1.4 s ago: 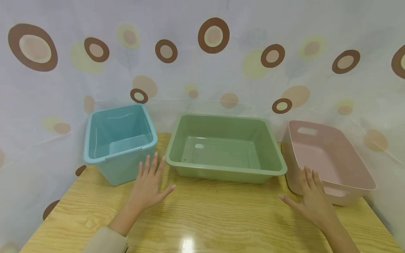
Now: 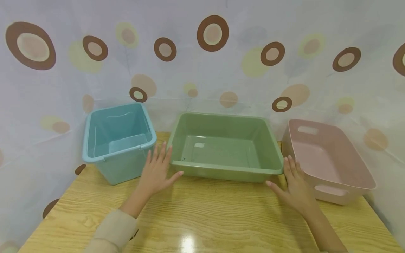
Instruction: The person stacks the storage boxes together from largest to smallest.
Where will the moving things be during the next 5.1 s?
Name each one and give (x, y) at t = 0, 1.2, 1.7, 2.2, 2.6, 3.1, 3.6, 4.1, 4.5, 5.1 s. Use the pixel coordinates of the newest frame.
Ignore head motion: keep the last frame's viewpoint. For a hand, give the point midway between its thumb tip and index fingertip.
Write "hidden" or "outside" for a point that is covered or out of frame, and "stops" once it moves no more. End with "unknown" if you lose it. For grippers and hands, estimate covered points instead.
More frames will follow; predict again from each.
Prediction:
left hand: (183, 157) (188, 143) (188, 140) (190, 134) unknown
right hand: (279, 167) (279, 151) (277, 144) (274, 139) (274, 137) (271, 139) (271, 143) stops

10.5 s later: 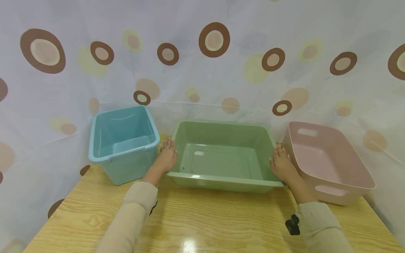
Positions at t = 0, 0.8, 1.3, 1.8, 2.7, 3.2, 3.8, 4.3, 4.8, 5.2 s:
wide green plastic tub: (225, 157) (225, 157) (225, 158) (225, 159) (226, 161) (226, 162) (225, 163) stops

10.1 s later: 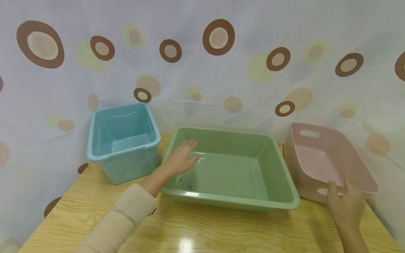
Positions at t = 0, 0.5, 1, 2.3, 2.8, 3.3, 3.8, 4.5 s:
left hand: (203, 147) (221, 141) (235, 139) (266, 141) (268, 145) (260, 145) (256, 145) (268, 150)
right hand: (339, 174) (362, 183) (365, 186) (349, 181) (352, 186) (356, 187) (364, 190) (371, 191)

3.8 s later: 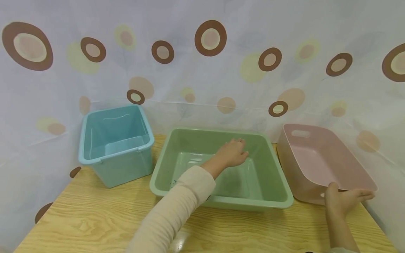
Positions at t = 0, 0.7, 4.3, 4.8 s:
pink plastic bin with handle slots: (323, 166) (324, 168) hidden (333, 180)
left hand: (250, 145) (261, 150) unknown

